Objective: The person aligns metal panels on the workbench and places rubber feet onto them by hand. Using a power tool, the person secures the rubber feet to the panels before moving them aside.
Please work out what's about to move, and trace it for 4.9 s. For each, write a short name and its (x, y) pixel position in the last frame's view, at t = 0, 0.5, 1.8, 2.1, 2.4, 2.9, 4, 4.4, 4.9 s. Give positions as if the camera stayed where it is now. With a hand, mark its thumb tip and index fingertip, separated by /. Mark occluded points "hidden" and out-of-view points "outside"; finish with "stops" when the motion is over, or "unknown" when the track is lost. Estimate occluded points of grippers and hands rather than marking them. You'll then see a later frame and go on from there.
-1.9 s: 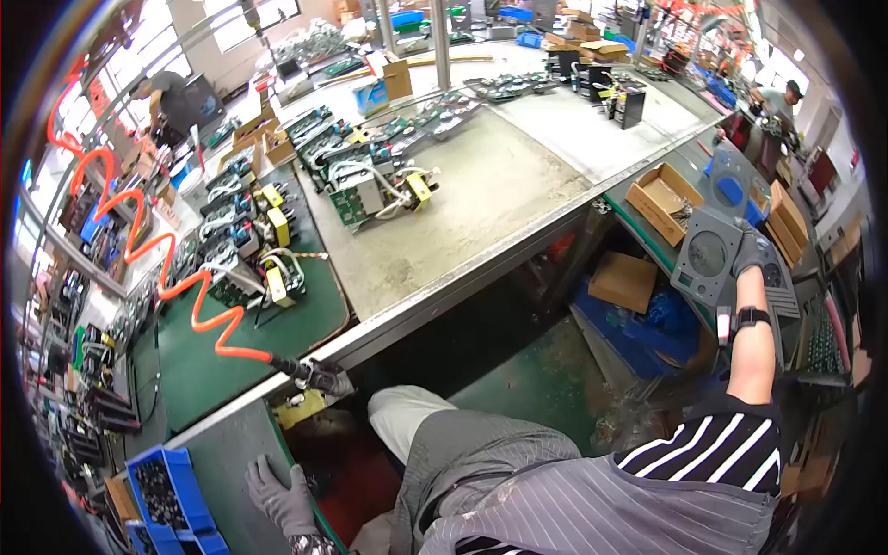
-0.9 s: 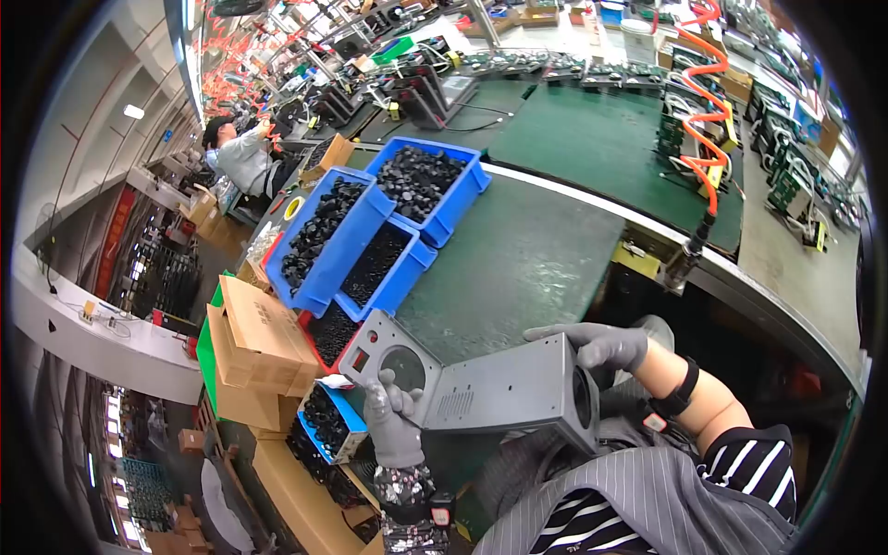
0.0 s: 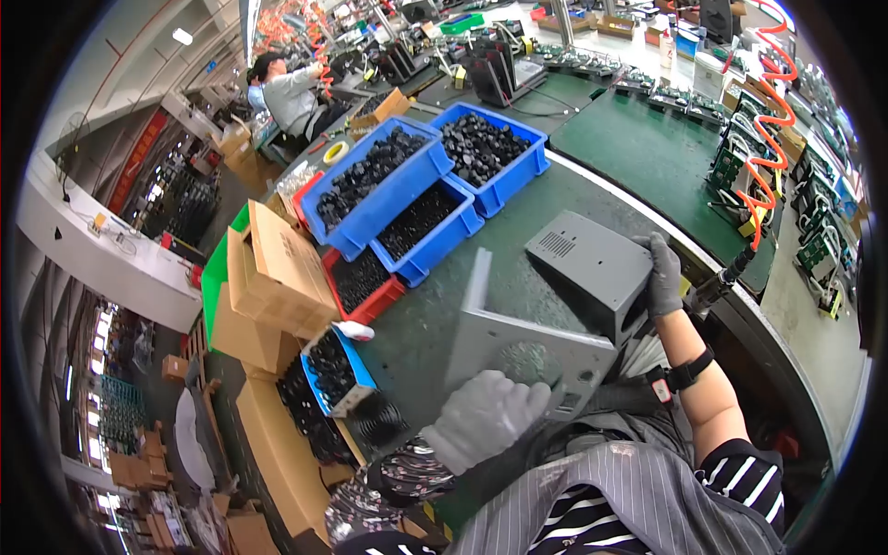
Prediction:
gray vented metal panel: (527, 354) (528, 339) (462, 393) (464, 382) (455, 381) (459, 384) stops
gray vented metal panel: (590, 266) (584, 275) (602, 259) (593, 271) (595, 274) (600, 249) (595, 242) (585, 249) (585, 249)
left hand: (527, 407)/(529, 396) (605, 407)/(614, 394) (483, 450)/(481, 429) (522, 435)/(499, 405) (526, 423)/(492, 387) (533, 418)/(489, 381) (512, 422)/(484, 394) (467, 410)/(464, 394) (469, 401)/(465, 392)
right hand: (656, 235)/(635, 243) (632, 270)/(629, 260) (640, 282)/(648, 252) (629, 300)/(634, 265) (631, 294)/(636, 263) (635, 303)/(633, 253) (594, 298)/(597, 248) (527, 186)/(527, 206) (453, 175)/(450, 139)

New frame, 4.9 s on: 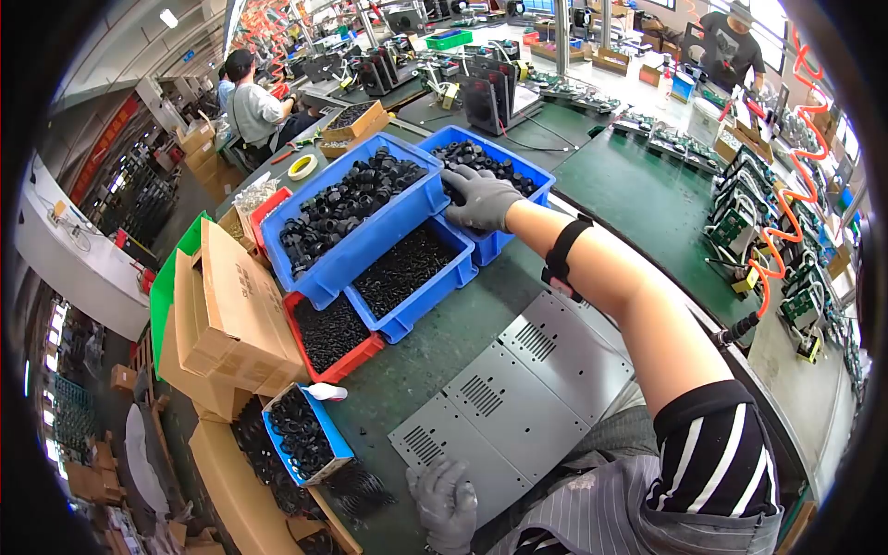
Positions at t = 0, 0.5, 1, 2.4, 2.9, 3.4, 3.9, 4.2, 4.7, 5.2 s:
handful of black rubber feet: hidden hidden (464, 189) (474, 189) (478, 185) (479, 188) (506, 181) (521, 275) (504, 413) (514, 397)
left hand: (474, 484)/(465, 469) (476, 483)/(467, 466) (475, 481)/(467, 464) (476, 479)/(470, 461) (477, 481)/(469, 463) (477, 482)/(469, 462) (479, 479)/(471, 461) (481, 477)/(470, 460) (512, 459)/(460, 414) (515, 424)/(489, 382)
right hand: (450, 215)/(448, 170) (463, 198)/(468, 170) (461, 210)/(467, 182) (471, 195)/(473, 178) (474, 188)/(471, 176) (475, 190)/(475, 180) (493, 167)/(486, 157) (517, 300)/(504, 286) (515, 426)/(484, 401) (570, 400)/(543, 343)

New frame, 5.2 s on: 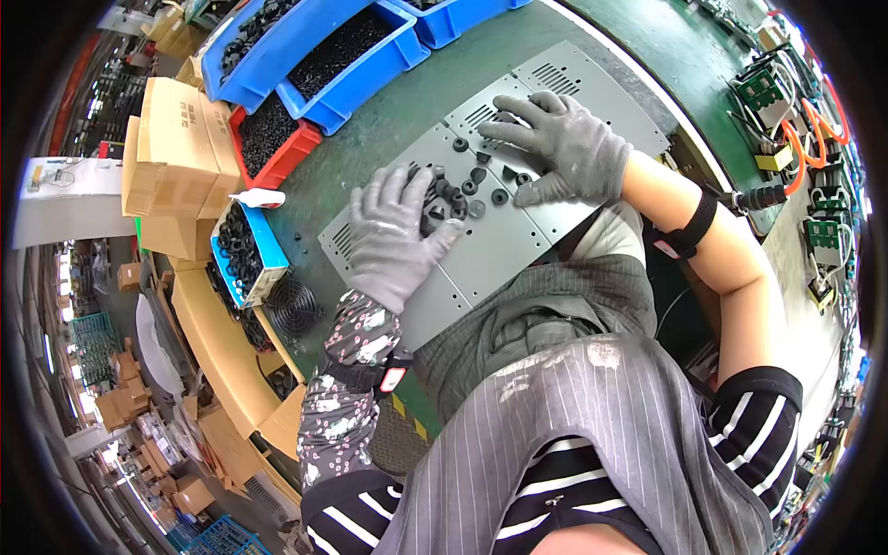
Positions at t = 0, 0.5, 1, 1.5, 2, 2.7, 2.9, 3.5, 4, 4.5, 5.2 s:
small handful of black rubber feet: hidden hidden hidden hidden hidden outside outside outside (507, 122) (512, 120) (503, 128)
left hand: (456, 226)/(425, 170) (419, 258)/(378, 191) (411, 230)/(402, 184) (403, 278)/(362, 232) (397, 273)/(363, 231) (395, 269)/(367, 232) stops
right hand: (526, 204)/(492, 123) (526, 93)/(510, 83) (562, 62)/(537, 60) outside (430, 5)/outside (443, 9)/outside outside (452, 5)/(441, 7) (528, 133)/(510, 121) (525, 108)/(514, 92) outside

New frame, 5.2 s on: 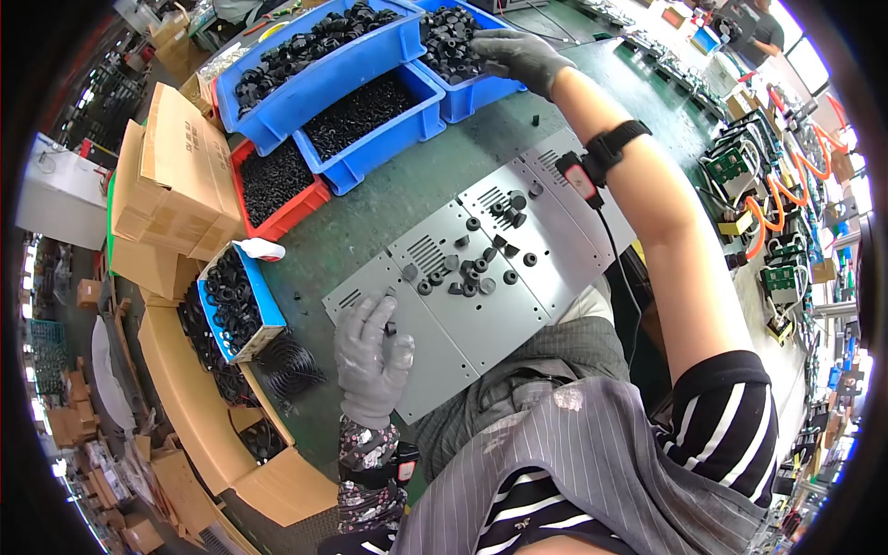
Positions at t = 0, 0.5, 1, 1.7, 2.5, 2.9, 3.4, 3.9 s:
pneumatic screwdriver with orange hose: (735, 259) (735, 259) (735, 259) (735, 259) (735, 259) (735, 259) (691, 263) (691, 269)
handful of small black screws: hidden hidden hidden hidden hidden hidden (253, 191) (239, 176)
left hand: (415, 339)/(389, 304) (412, 337)/(390, 304) (410, 336)/(389, 304) (398, 337)/(380, 307) (282, 168)/(254, 157) (280, 166)/(262, 167) (252, 169)/(256, 174) (233, 156)/(240, 151)
right hand: (476, 44)/(469, 34) (536, 65)/(536, 56) (542, 84)/(539, 73) (502, 50)/(493, 44) (646, 306)/(627, 294) (688, 310)/(688, 321) (684, 283)/(681, 273) (678, 286)/(680, 272)

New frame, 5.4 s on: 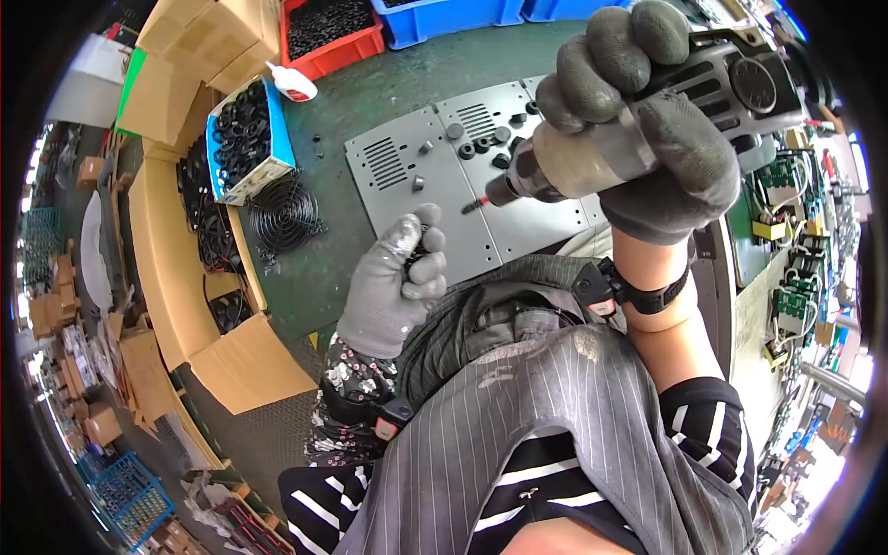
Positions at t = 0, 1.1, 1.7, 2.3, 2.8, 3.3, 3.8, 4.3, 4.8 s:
pneumatic screwdriver with orange hose: (652, 128) (627, 119) (573, 43) (529, 21) (419, 11) (414, 9) (566, 73) (561, 115) (613, 154)
handful of small black screws: (415, 253) (439, 241) hidden hidden hidden hidden (365, 207) (395, 248) (410, 250)
black rubber foot: (426, 147) (426, 147) (426, 147) (413, 139) (427, 120) (426, 116) (428, 123) stops
left hand: (402, 221)/(425, 210) (430, 206)/(460, 207) (406, 138)/(403, 136) (415, 148)/(407, 130) (435, 125)/(420, 120) (433, 125)/(420, 122) (352, 173)/(382, 161) (387, 214)/(413, 190) (402, 214)/(432, 189)
right hand: (707, 76)/(681, 7) (664, 103)/(650, 41) (583, 21)/(544, 10) outside (379, 27)/outside (370, 33)/(376, 4) (594, 56)/(547, 24) (579, 112)/(566, 18) (645, 159)/(651, 65)

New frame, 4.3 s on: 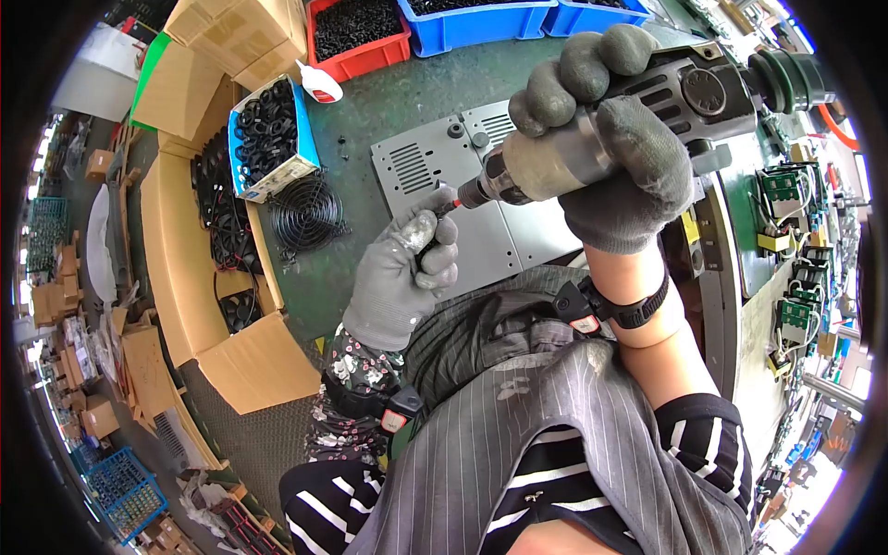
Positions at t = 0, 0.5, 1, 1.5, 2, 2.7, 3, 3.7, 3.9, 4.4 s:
pneumatic screwdriver with orange hose: (617, 132) (655, 165) (638, 150) (637, 149) (615, 99) (420, 40) (360, 51) (337, 65) (334, 69) (548, 114)
handful of small black screws: (426, 250) (442, 252) (450, 262) (449, 250) hidden hidden hidden hidden hidden hidden
black rubber foot: (441, 186) (441, 186) (441, 186) (441, 186) (436, 182) (375, 158) stops
left hand: (420, 216)/(445, 195) (436, 216)/(464, 194) (443, 230)/(485, 214) (445, 223)/(480, 203) (444, 183)/(435, 172) (374, 162)/(365, 152) (385, 159)/(371, 151) (387, 159)/(374, 159) (386, 159)/(371, 160) (401, 206)/(393, 185)
right hand: (623, 129)/(612, 44) (677, 172)/(682, 91) (684, 144)/(664, 86) (668, 157)/(655, 99) (638, 70)/(623, 41) (397, 31)/(391, 17) (312, 52)/(334, 31) (296, 82)/(299, 56) (296, 89)/(296, 56) (524, 111)/(521, 56)

